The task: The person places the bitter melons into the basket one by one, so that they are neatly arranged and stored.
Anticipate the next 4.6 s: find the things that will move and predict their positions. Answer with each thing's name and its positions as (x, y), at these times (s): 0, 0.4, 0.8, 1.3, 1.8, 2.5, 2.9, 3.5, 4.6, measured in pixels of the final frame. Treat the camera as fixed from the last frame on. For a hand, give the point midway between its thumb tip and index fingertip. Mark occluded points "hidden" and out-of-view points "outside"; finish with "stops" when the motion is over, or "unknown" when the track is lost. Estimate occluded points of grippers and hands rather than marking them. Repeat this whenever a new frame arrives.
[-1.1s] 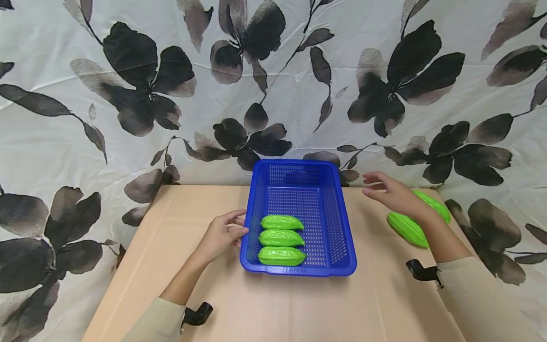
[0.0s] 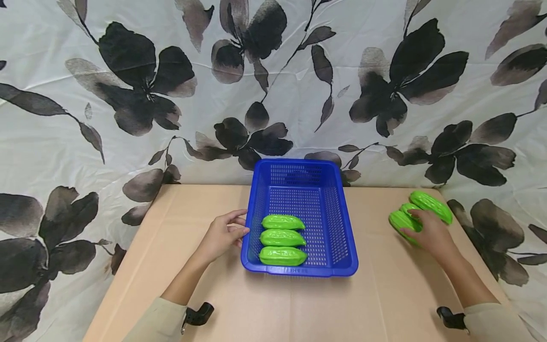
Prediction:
green bitter melon: (407, 226) (407, 224) (406, 225) (402, 227) (395, 219) (371, 195) (351, 184) (322, 178) (290, 191)
right hand: (406, 223) (407, 226) (406, 228) (403, 230) (394, 219) (370, 192) (351, 181) (322, 174) (288, 189)

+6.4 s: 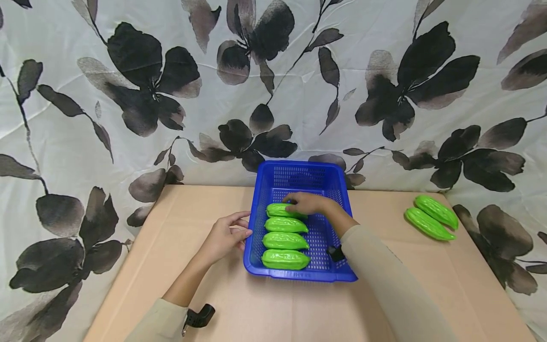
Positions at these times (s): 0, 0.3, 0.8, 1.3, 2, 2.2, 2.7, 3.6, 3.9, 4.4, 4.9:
right hand: (283, 207) (282, 207) (281, 209) (283, 204) (306, 171) (327, 164) (387, 187) (425, 214) (425, 216) (429, 220) (426, 222)

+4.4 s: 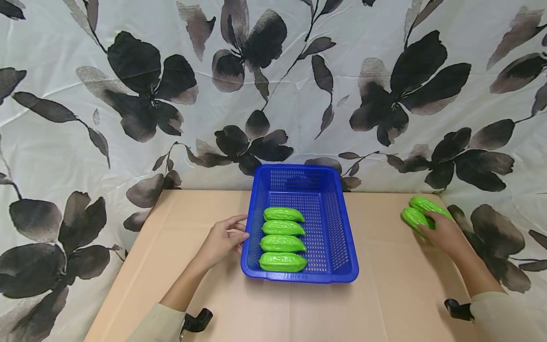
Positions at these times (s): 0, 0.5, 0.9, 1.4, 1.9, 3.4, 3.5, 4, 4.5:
green bitter melon: (419, 221) (418, 223) (417, 222) (416, 224) (408, 217) (354, 172) (349, 170) (322, 170) (303, 176)
right hand: (424, 221) (421, 222) (421, 224) (416, 225) (406, 217) (353, 164) (348, 163) (321, 164) (302, 173)

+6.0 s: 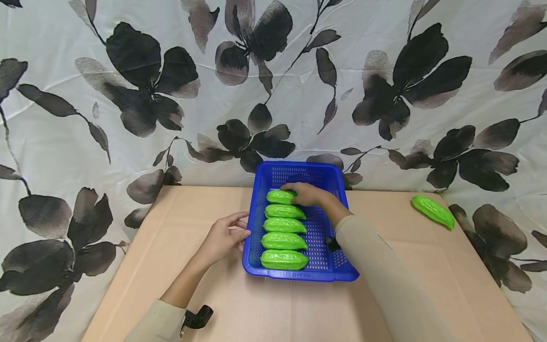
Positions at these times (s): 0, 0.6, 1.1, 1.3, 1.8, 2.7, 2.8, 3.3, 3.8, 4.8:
right hand: (284, 196) (282, 196) (280, 194) (281, 194) (284, 186) (335, 174) (345, 175) (396, 182) (430, 197) (436, 209)

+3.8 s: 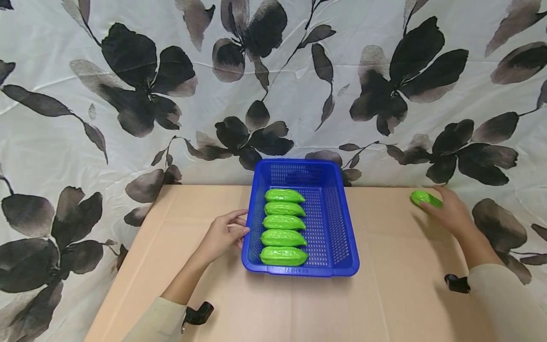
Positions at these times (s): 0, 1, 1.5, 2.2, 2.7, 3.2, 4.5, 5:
green bitter melon: (428, 200) (427, 201) (427, 202) (418, 193) (397, 181) (369, 173) (303, 165) (293, 175)
right hand: (429, 193) (435, 205) (435, 205) (420, 195) (401, 183) (371, 174) (306, 165) (297, 175)

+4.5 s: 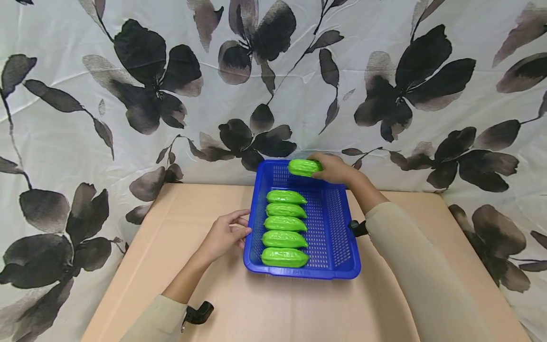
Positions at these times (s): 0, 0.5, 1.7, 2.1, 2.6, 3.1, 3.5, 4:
green bitter melon: (306, 168) (296, 178) (286, 179) (286, 183) stops
right hand: (308, 167) (299, 177) (291, 179) (291, 182) (291, 183) (289, 182) (292, 181) (304, 169)

